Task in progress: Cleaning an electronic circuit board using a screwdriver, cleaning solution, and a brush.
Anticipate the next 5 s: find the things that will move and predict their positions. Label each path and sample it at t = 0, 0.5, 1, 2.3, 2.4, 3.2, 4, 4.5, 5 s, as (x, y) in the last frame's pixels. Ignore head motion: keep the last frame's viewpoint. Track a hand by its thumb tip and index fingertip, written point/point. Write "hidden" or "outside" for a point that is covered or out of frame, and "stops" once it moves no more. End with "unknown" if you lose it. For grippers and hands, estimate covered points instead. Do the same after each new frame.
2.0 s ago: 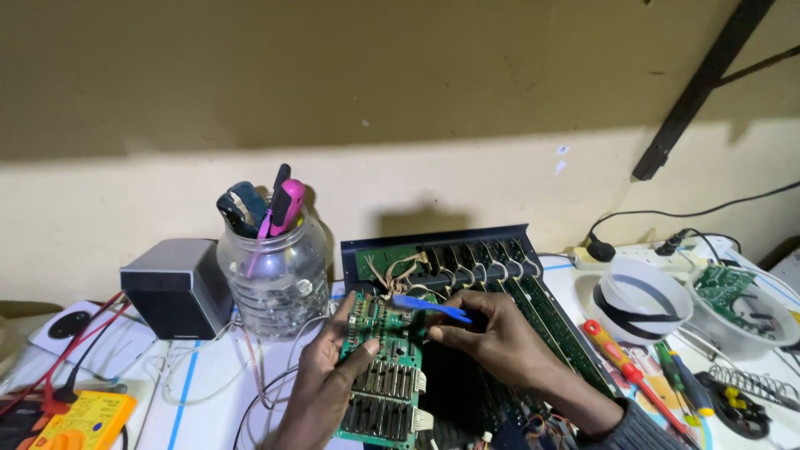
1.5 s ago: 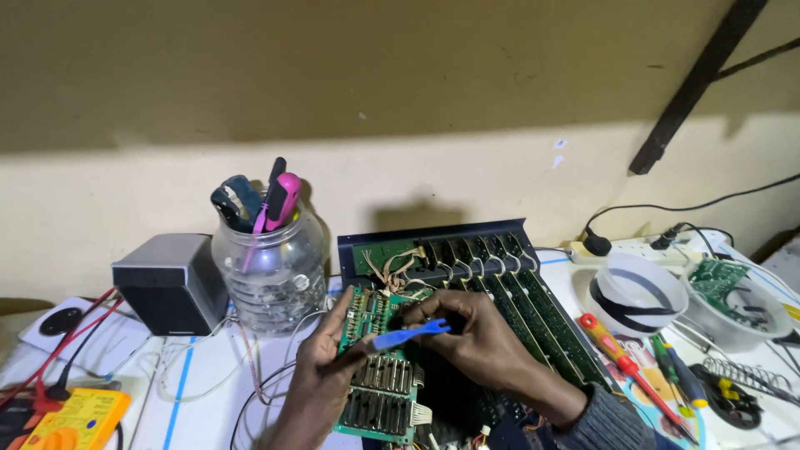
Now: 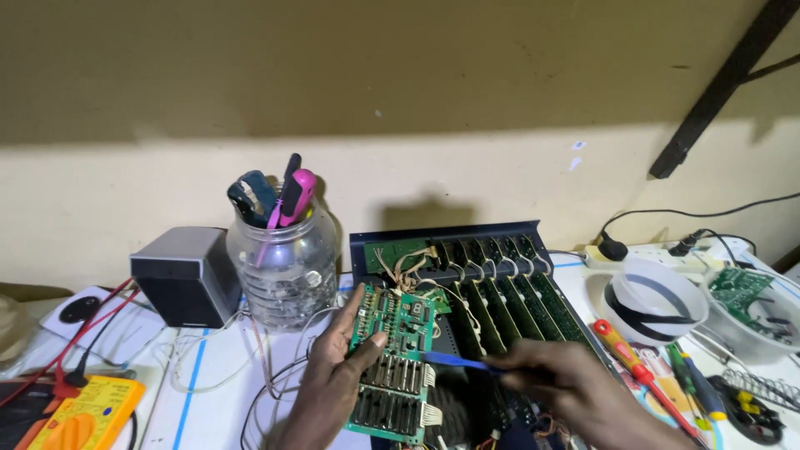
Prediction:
small blue brush: (462, 363) (406, 352) (400, 352) (420, 300) (423, 279) (408, 272) (417, 257) (403, 283) (400, 284)
left hand: (387, 335)/(358, 283) (363, 311)/(359, 280) (367, 310)/(360, 280) (368, 313)/(364, 280) (365, 314)/(362, 281) (366, 314)/(367, 281) (367, 311)/(365, 279) (391, 330)/(365, 278) (388, 333)/(365, 281)
right hand: (503, 379)/(479, 372) (439, 370)/(419, 357) (429, 367)/(410, 356) (435, 276)/(437, 277) (443, 256)/(447, 256) (425, 248)/(424, 245) (436, 242)/(435, 239) (418, 259)/(421, 257) (417, 254)/(417, 255)

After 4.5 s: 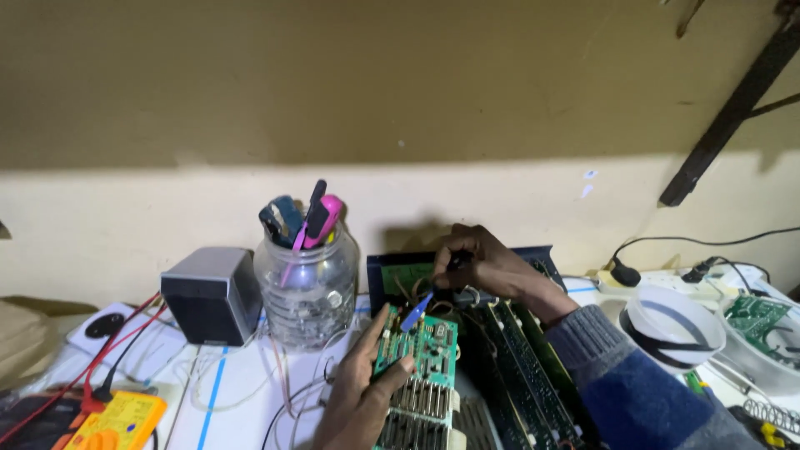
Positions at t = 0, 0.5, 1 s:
right hand: (438, 282)/(441, 280) (436, 277)/(436, 278) (461, 309)/(459, 318)

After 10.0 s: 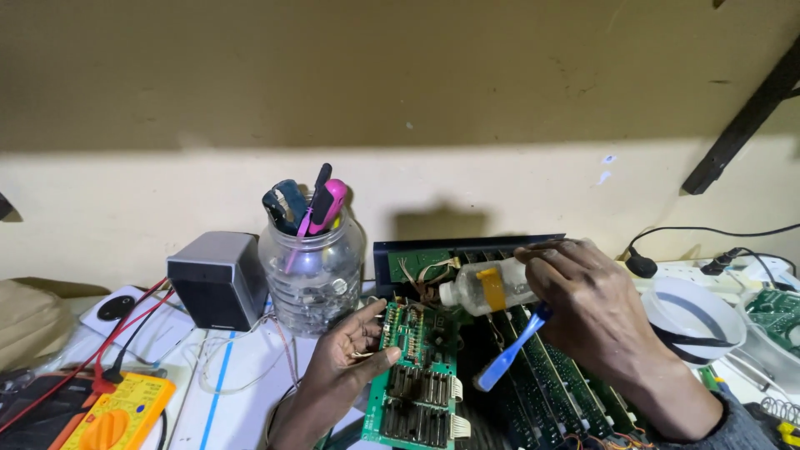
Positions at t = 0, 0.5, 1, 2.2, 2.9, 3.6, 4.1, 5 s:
green circuit board with sliders: (415, 373) (419, 371) (416, 372) (432, 370) (421, 369) (426, 369) stops
small blue brush: (514, 350) (510, 356) (517, 355) outside (680, 244) (439, 285) (412, 304) (441, 282)
clear plastic bottle with white cap and orange label: (502, 285) (491, 290) (504, 292) (789, 368) (648, 268) (646, 256) stops
left hand: (397, 349)/(383, 299) (397, 349)/(386, 298) (398, 350)/(386, 299) (426, 358)/(399, 300) (391, 358)/(387, 305) (397, 356)/(387, 306) (396, 353)/(387, 307) (396, 363)/(387, 310)
right hand: (547, 288)/(528, 273) (534, 291)/(515, 277) (545, 295)/(525, 273) (760, 399)/outside (634, 273)/(665, 261) (443, 269)/(452, 249) (417, 283)/(419, 262) (442, 264)/(452, 250)

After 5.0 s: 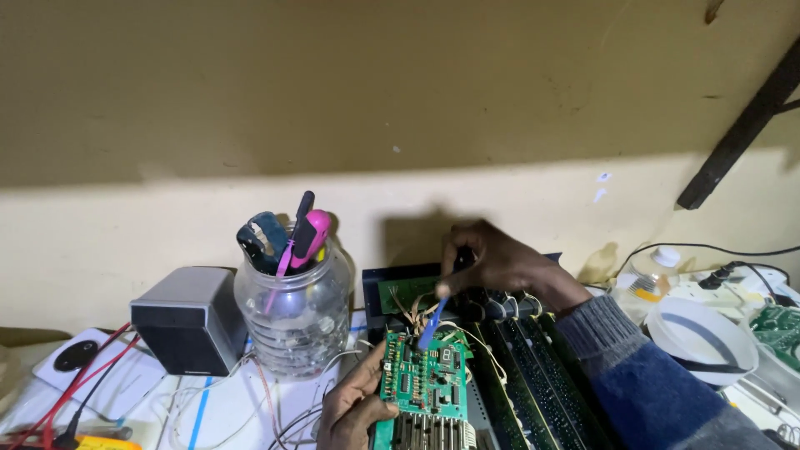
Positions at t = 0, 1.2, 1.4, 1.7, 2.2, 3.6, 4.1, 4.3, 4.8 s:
small blue brush: (436, 315) (421, 337) (428, 363) (425, 367) (424, 345) (473, 335) outside (790, 267) (640, 246)
clear plastic bottle with white cap and orange label: (651, 279) (651, 279) (651, 279) (651, 279) (651, 279) (651, 279) (651, 279) (651, 279) (619, 282)
right hand: (437, 295)/(447, 280) (425, 305)/(415, 321) (431, 331)/(415, 335) (430, 334)/(409, 333) (431, 317)/(437, 302) (474, 305)/(484, 296) (758, 308)/outside (703, 324)/(750, 305) (600, 305)/(631, 252)

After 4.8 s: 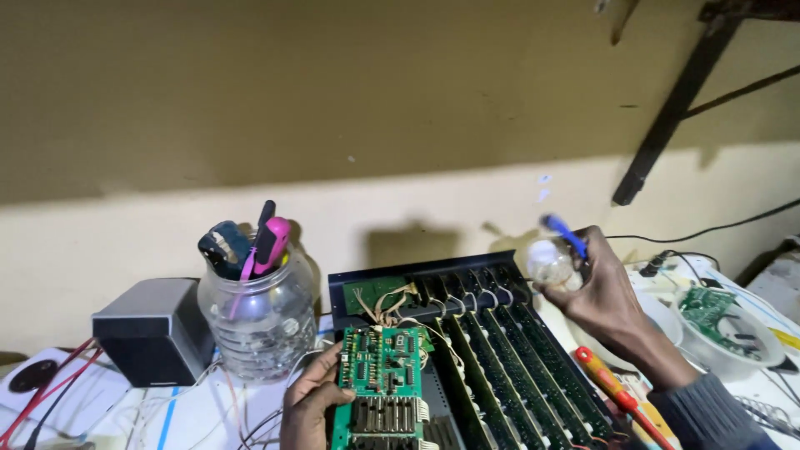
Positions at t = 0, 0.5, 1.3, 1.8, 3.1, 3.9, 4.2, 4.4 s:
small blue brush: (568, 235) (452, 323) (420, 355) (434, 362) (435, 317) (420, 307) (397, 353) (395, 366)
clear plastic bottle with white cap and orange label: (554, 269) (502, 275) (499, 276) (512, 278) (575, 269) stops
left hand: (347, 389)/(343, 344) (352, 389)/(347, 339) (352, 387)/(359, 339) (351, 388)/(356, 338) (340, 386)/(337, 343) (344, 380)/(339, 337) stops
right hand: (537, 291)/(560, 240) (512, 297)/(470, 274) (488, 298)/(456, 291) (493, 297)/(474, 304) (454, 296)/(459, 301) (423, 293)/(429, 286) (399, 316)/(402, 300) (394, 318)/(397, 299)

